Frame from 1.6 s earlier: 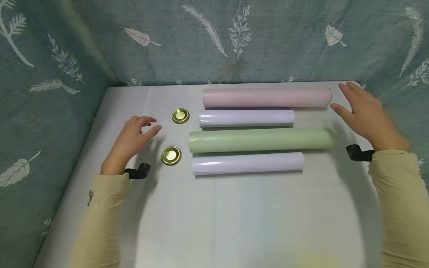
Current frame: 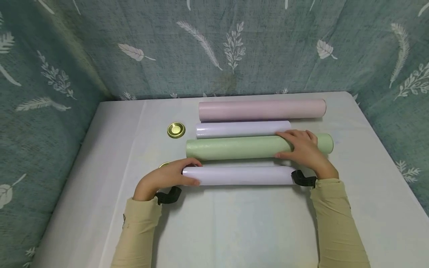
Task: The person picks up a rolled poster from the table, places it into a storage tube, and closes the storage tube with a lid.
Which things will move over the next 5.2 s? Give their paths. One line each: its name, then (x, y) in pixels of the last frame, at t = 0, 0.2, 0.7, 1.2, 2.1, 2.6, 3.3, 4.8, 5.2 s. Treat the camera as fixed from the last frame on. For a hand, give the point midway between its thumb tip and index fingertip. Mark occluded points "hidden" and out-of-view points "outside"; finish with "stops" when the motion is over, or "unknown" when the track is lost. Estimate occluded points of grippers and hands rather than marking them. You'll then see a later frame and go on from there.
rolled white poster: (239, 176) (237, 173) (217, 169) (194, 163) (162, 158) (132, 157) (127, 156) (144, 154) (150, 153)
left hand: (195, 175) (192, 172) (170, 162) (146, 152) (110, 147) (78, 153) (73, 155) (91, 151) (94, 149)
right hand: (269, 144) (269, 143) (262, 146) (251, 150) (257, 147) (257, 146) (257, 148) stops

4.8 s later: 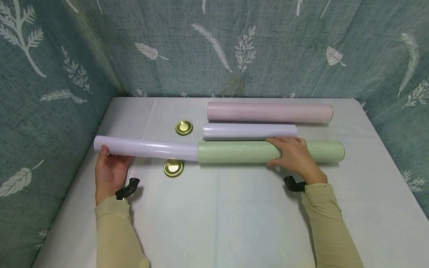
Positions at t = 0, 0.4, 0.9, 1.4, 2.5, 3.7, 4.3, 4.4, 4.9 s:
rolled white poster: (153, 149) (159, 148) (171, 148) (177, 148) (192, 150) stops
left hand: (104, 143) (107, 141) (117, 138) (125, 136) (139, 139) (152, 142) (158, 143) (158, 143) (164, 145)

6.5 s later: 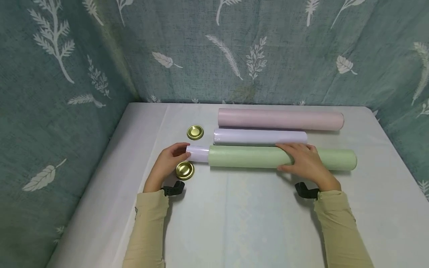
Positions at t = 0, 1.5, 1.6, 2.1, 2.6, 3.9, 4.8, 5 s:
left hand: (184, 150) (203, 153) (203, 153) (205, 153) (208, 153) (198, 157) (190, 164) (189, 163)

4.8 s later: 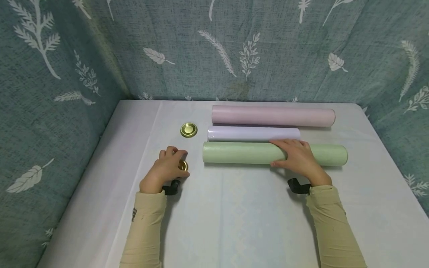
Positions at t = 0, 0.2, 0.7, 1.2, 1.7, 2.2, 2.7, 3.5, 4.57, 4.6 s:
gold metal lid: (181, 166) (181, 163) (179, 155) (176, 155) (173, 159) (176, 164) (178, 158) (182, 155) (191, 155) (191, 155)
left hand: (183, 162) (182, 162) (180, 155) (179, 152) (170, 156) (170, 164) (168, 156) (170, 156) (186, 150) (186, 150)

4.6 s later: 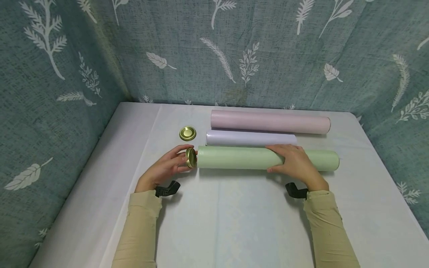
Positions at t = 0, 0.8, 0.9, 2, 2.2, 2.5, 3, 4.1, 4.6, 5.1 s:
gold metal lid: (190, 158) (192, 160) (192, 161) (194, 160) (194, 160) (195, 160) (196, 162) (198, 167) stops
left hand: (185, 153) (188, 155) (188, 155) (191, 156) (191, 156) (193, 156) (193, 158) (192, 152) (194, 139) (203, 137)
right hand: (261, 159) (259, 160) (259, 160) (258, 161) (258, 161) (258, 161) (259, 162) (264, 155) (267, 143) (263, 122)

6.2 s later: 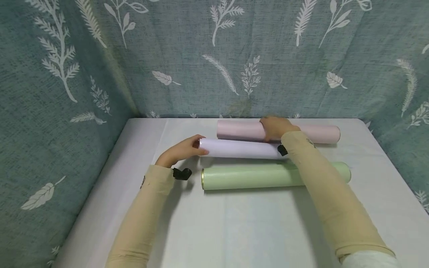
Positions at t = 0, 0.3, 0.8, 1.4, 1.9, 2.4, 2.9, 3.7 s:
rolled white poster: (246, 149) (239, 147) (230, 148) (222, 148) (216, 151) (206, 153) (198, 152) (186, 152)
pink storage tube: (278, 132) (281, 126) (288, 133) (294, 141) (297, 147) (302, 148) stops
left hand: (203, 146) (197, 143) (188, 143) (176, 139) (173, 143) (168, 145) (165, 146) (158, 148)
right hand: (256, 133) (261, 128) (274, 133) (280, 140) (279, 147) stops

